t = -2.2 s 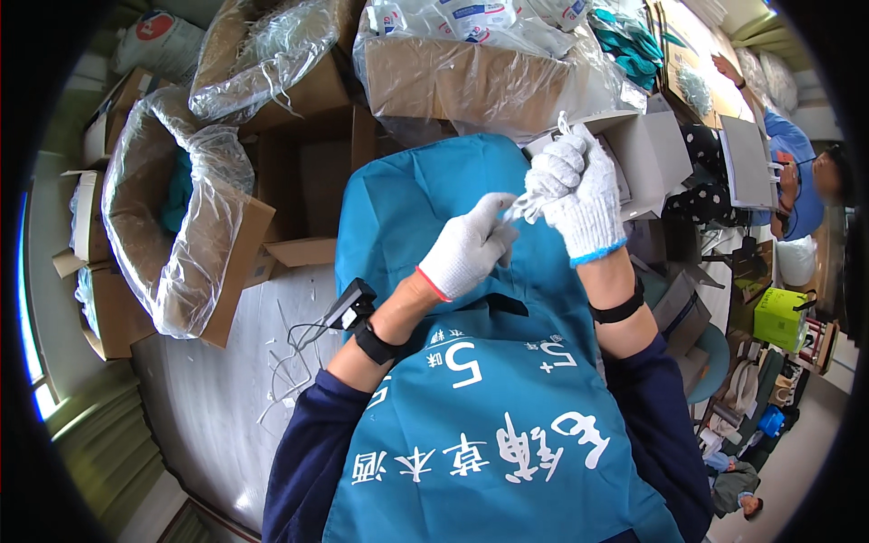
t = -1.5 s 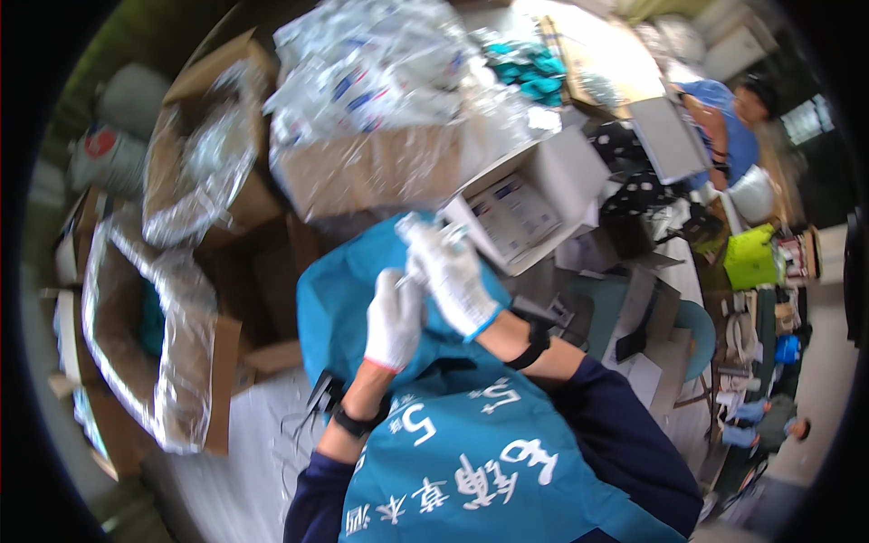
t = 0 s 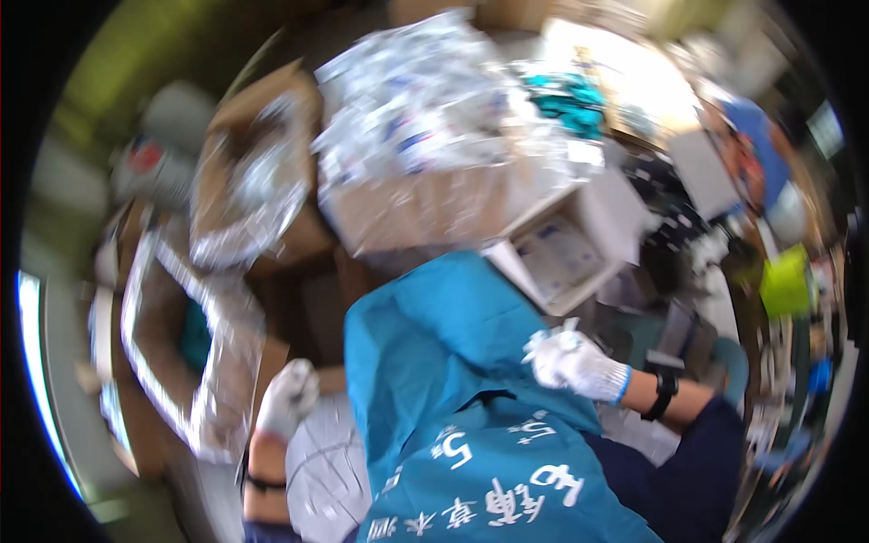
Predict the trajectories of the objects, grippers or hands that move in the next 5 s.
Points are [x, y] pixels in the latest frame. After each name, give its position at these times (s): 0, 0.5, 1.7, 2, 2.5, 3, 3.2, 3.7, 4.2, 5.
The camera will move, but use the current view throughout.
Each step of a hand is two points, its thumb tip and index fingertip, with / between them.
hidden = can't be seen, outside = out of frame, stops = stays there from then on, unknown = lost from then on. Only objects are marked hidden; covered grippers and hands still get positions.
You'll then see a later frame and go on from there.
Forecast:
bunch of white elastic mask straps: [549, 342] [518, 367] [348, 332] [264, 264] hidden hidden hidden hidden hidden hidden
white and blue mask packets: hidden hidden hidden hidden hidden [549, 245] [547, 247] [555, 258] [586, 251] [534, 275]
left hand: [305, 381]/[303, 385] [314, 360]/[320, 361] [358, 328]/[369, 337] [254, 258]/[264, 252] [355, 329]/[349, 317] [362, 329]/[350, 316] unknown
right hand: [542, 343]/[539, 349] [509, 366]/[508, 380] [471, 334]/[459, 343] [486, 343]/[482, 343] [485, 336]/[482, 335] [529, 268]/[545, 247] [529, 265]/[546, 247] [578, 248]/[580, 241] [614, 249]/[610, 246] [579, 275]/[565, 266]

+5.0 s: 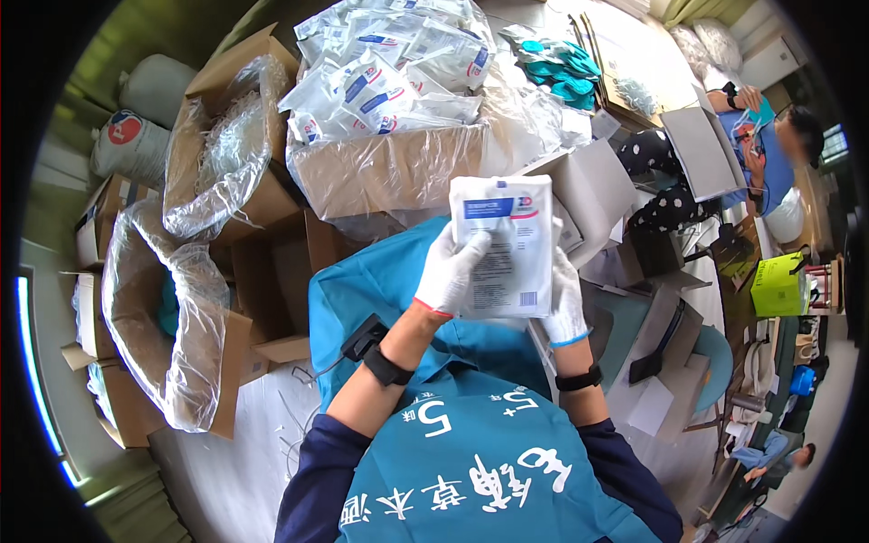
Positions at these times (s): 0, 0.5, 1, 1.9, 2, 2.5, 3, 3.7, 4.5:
white and blue mask packets: [501, 246] [425, 286] [445, 329] [449, 339] [440, 339] [415, 343] [419, 374] [409, 374] [380, 296]
left hand: [488, 235]/[491, 219] [408, 301]/[408, 283] [434, 326]/[441, 289] [450, 323]/[445, 322] [435, 320]/[433, 318] [423, 375]/[408, 373] [410, 356]/[404, 351] [400, 349]/[398, 346] [308, 309]/[324, 294]
right hand: [554, 248]/[539, 237] [541, 234]/[556, 204] [470, 312]/[471, 303] [456, 304]/[462, 302] [441, 296]/[448, 295] [392, 326]/[396, 322] [401, 328]/[402, 330] [391, 318]/[401, 309] [407, 321]/[404, 292]

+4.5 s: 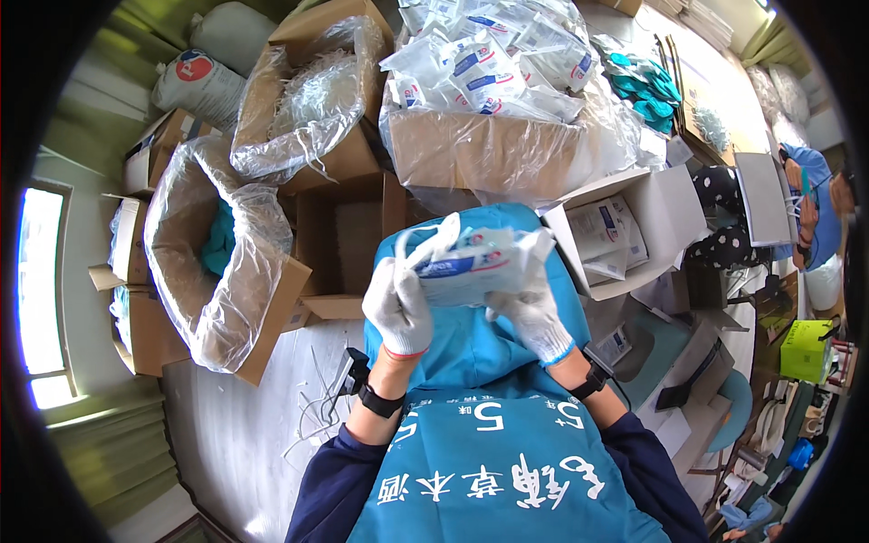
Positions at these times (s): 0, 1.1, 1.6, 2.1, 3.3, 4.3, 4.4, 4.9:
white and blue mask packets: [475, 267] [508, 304] [488, 281] [466, 296] [518, 81] [511, 82] [511, 82] hidden
teal folded face masks: hidden [488, 296] [393, 309] [425, 357] [390, 312] [390, 272] [385, 272] [400, 282]
left hand: [402, 266]/[418, 254] [438, 297]/[444, 285] [347, 273]/[360, 278] [451, 325]/[461, 304] [373, 294]/[378, 283] [354, 255]/[360, 253] [344, 252]/[352, 251] [340, 243]/[360, 246]
right hand: [488, 299]/[490, 270] [543, 299]/[544, 275] [535, 292]/[545, 264] [534, 286]/[532, 270] [557, 87]/[559, 75] [532, 114]/[541, 91] [525, 120]/[536, 91] [422, 308]/[414, 283]

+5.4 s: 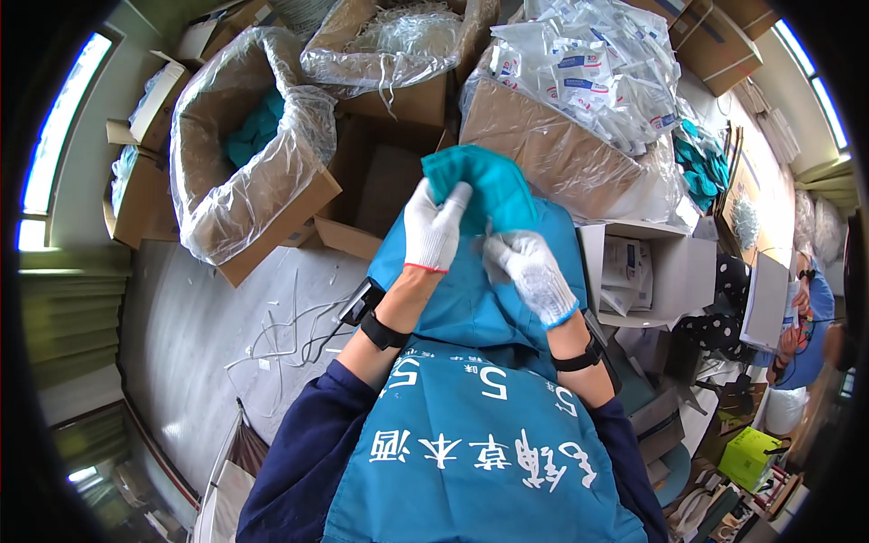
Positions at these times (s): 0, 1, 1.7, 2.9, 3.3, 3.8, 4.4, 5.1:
teal folded face masks: [482, 186] [478, 237] [438, 207] [260, 111] hidden hidden hidden hidden
bunch of white elastic mask straps: hidden hidden [452, 273] [554, 239] [557, 238] [557, 239] [551, 233] [507, 394]
left hand: [466, 184]/[468, 176] [469, 227]/[479, 260] [411, 177]/[420, 184] [311, 167]/[312, 159] [531, 255]/[537, 240] [515, 227]/[531, 258] [507, 282]/[505, 291] [435, 389]/[426, 384]
right hand: [492, 235]/[486, 241] [504, 216]/[490, 208] [462, 257]/[450, 270] [581, 208]/[563, 208] [591, 210]/[571, 205] [588, 211]/[568, 207] [550, 233]/[537, 236] [503, 422]/[511, 420]

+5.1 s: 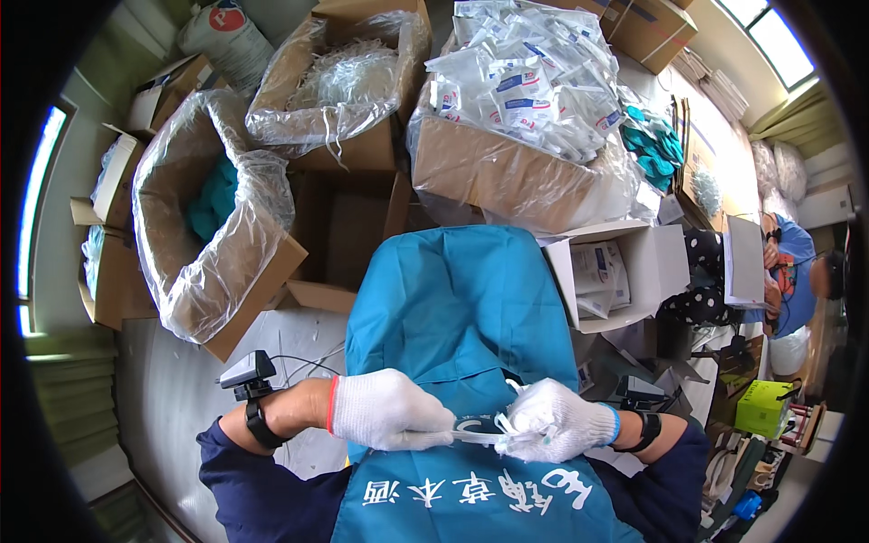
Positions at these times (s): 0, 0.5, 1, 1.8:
bunch of white elastic mask straps: [505, 428] [574, 316] [565, 317] [565, 278]
left hand: [437, 437]/[428, 434] [482, 257]/[502, 267] [549, 337]/[547, 344] [527, 332]/[540, 339]
right hand: [507, 453]/[514, 449] [639, 232]/[645, 281] [605, 233]/[613, 275] [568, 243]/[549, 259]

